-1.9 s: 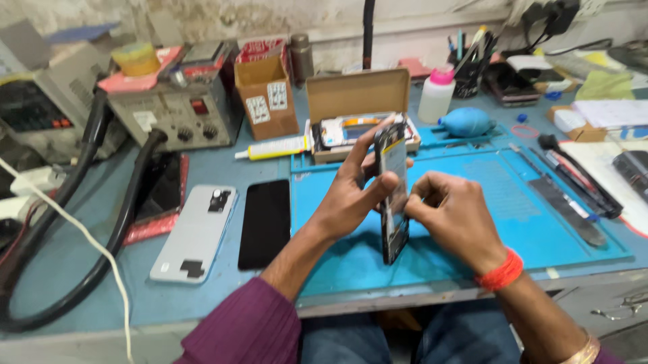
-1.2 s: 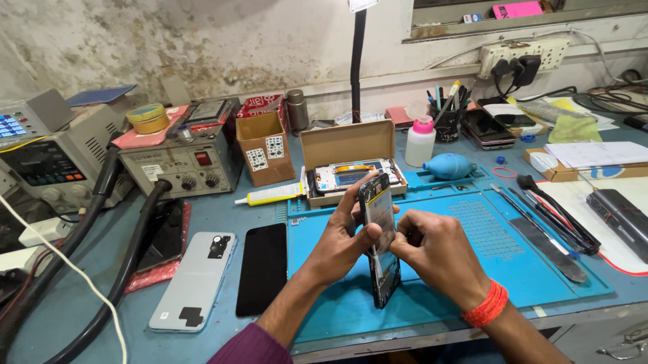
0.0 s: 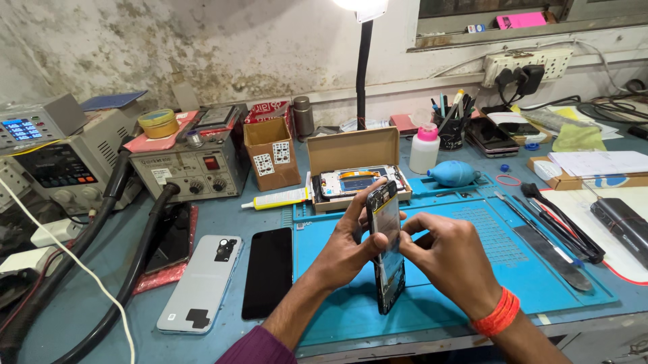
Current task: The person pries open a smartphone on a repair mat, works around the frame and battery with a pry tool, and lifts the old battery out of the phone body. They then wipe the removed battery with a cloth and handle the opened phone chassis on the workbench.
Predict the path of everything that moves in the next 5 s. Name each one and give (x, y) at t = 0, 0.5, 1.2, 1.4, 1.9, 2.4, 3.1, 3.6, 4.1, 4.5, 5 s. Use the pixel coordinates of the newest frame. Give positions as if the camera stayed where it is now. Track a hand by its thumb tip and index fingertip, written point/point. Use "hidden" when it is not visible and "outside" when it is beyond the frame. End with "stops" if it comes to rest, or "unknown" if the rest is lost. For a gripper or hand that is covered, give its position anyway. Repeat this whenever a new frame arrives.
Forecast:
opened smartphone chassis with battery: (387, 247) (389, 247) (387, 247) (389, 247) (390, 247) (392, 248) (394, 247) (394, 247) (394, 245) (386, 238) (381, 235)
left hand: (382, 243)/(382, 182) (384, 245)/(386, 182) (383, 242)/(386, 182) (386, 242)/(390, 183) (385, 245)/(388, 182) (389, 246)/(394, 186) (391, 243)/(397, 187) (390, 240)/(395, 188) (386, 236)/(394, 190) (368, 222)/(389, 197) (358, 209)/(383, 202)
right hand: (398, 237)/(404, 232) (411, 233)/(412, 233) (399, 232)/(413, 232) (402, 232)/(416, 237) (400, 228)/(406, 219) (412, 228)/(413, 227) (412, 219)/(420, 219) (419, 220)/(419, 212) (414, 209)/(417, 216) (426, 195)/(412, 197) (403, 216)/(401, 204)

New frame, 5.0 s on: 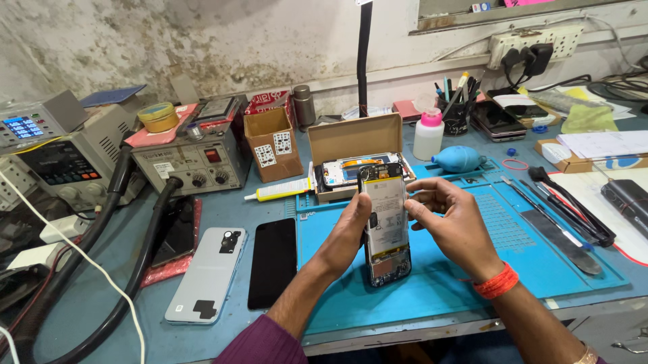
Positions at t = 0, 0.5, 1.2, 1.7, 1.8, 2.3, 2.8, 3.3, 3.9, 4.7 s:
left hand: (361, 198)/(388, 190) (352, 189)/(388, 185) (348, 197)/(365, 163) (348, 196)/(365, 161) (350, 197)/(366, 160) (354, 196)/(367, 160) (359, 197)/(367, 160) stops
right hand: (408, 204)/(405, 192) (404, 204)/(404, 191) (377, 234)/(374, 219) (375, 228)/(373, 219) (377, 231)/(376, 217) (381, 228)/(380, 214) (379, 226)/(390, 222) (386, 224)/(387, 216) (383, 228)/(386, 222) (382, 229)/(397, 221)

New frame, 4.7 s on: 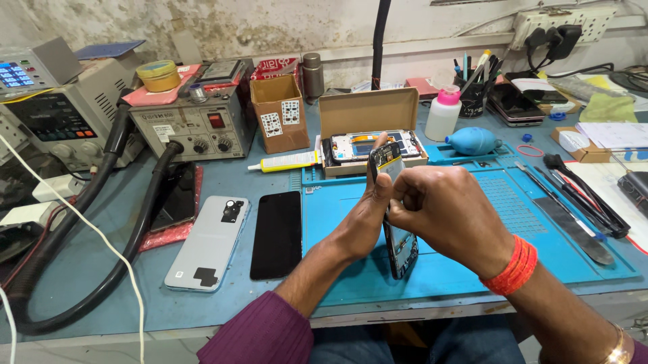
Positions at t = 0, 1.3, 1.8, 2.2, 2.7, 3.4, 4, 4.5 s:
left hand: (375, 178)/(382, 137) (364, 175)/(375, 137) (370, 176)/(377, 138) (372, 177)/(375, 135) (378, 181)/(385, 135) (380, 186)/(391, 134) (377, 189)/(388, 136) (379, 192)/(395, 134)
right hand: (392, 210)/(408, 202) (392, 211)/(386, 200) (393, 208)/(389, 189) (391, 205)/(398, 198) (400, 216)/(412, 208) (402, 207)/(406, 209) (415, 196)/(409, 195) (398, 216)/(396, 219)

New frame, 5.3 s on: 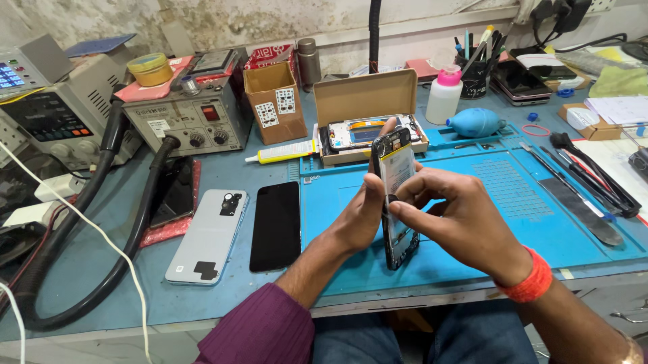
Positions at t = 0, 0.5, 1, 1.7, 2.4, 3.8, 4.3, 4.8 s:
opened smartphone chassis with battery: (396, 197) (389, 195) (386, 202) (384, 203) (389, 198) (399, 230) stops
left hand: (361, 187)/(392, 128) (379, 178)/(374, 116) (378, 181)/(372, 116) (379, 184)/(372, 121) (375, 180)/(360, 136) (392, 243)/(392, 240) stops
right hand: (397, 208)/(400, 206) (377, 211)/(377, 209) (401, 200)/(397, 201) (384, 241)/(387, 223) (400, 210)/(403, 208) (413, 248)/(410, 241) (408, 250)/(411, 243) (416, 259)/(412, 233)

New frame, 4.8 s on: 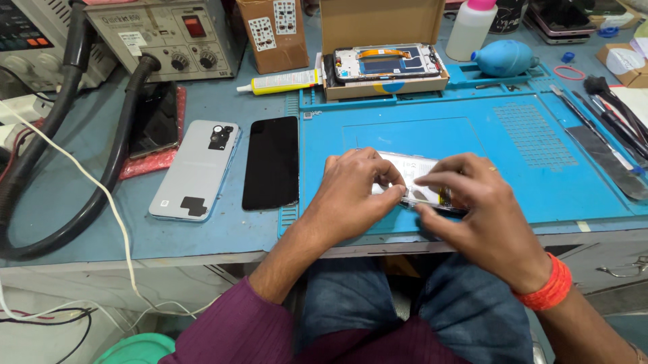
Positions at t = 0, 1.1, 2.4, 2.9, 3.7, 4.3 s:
opened smartphone chassis with battery: (405, 182) (412, 177) (428, 136) (411, 141) (403, 146) (406, 148)
left hand: (397, 192)/(396, 187) (400, 184)/(400, 179) (365, 94)/(317, 94) (387, 91)/(402, 93) (394, 119)/(388, 92) (399, 121)/(390, 90)
right hand: (420, 211)/(419, 184) (422, 177)/(419, 170) (439, 98)/(439, 104) (421, 135)/(416, 131) (405, 166)/(403, 157) (413, 165)/(411, 143)

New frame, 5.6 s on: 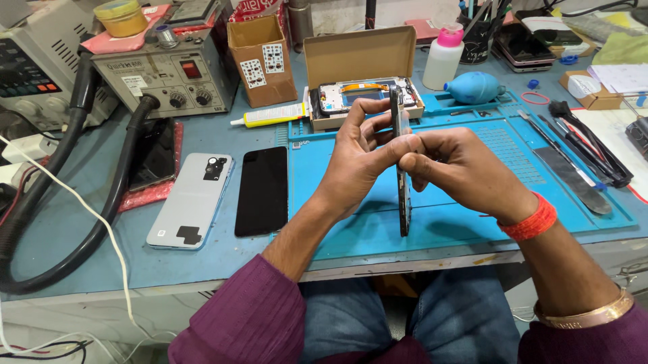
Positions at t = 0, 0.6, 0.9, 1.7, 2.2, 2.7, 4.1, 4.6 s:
opened smartphone chassis with battery: (401, 162) (400, 165) (401, 166) (399, 165) (404, 160) (406, 154) (391, 160) (385, 198)
left hand: (408, 141)/(395, 106) (403, 144)/(386, 91) (403, 145)/(391, 87) (399, 143)/(394, 96) (403, 140)/(403, 91) (404, 133)/(411, 92) (374, 113)/(409, 117) (395, 138)/(412, 167)
right hand: (404, 161)/(395, 166) (408, 159)/(399, 174) (411, 160)/(394, 166) (401, 164)/(392, 175) (412, 154)/(400, 168) (413, 148)/(411, 169) (428, 189)/(424, 172) (581, 143)/(585, 136)

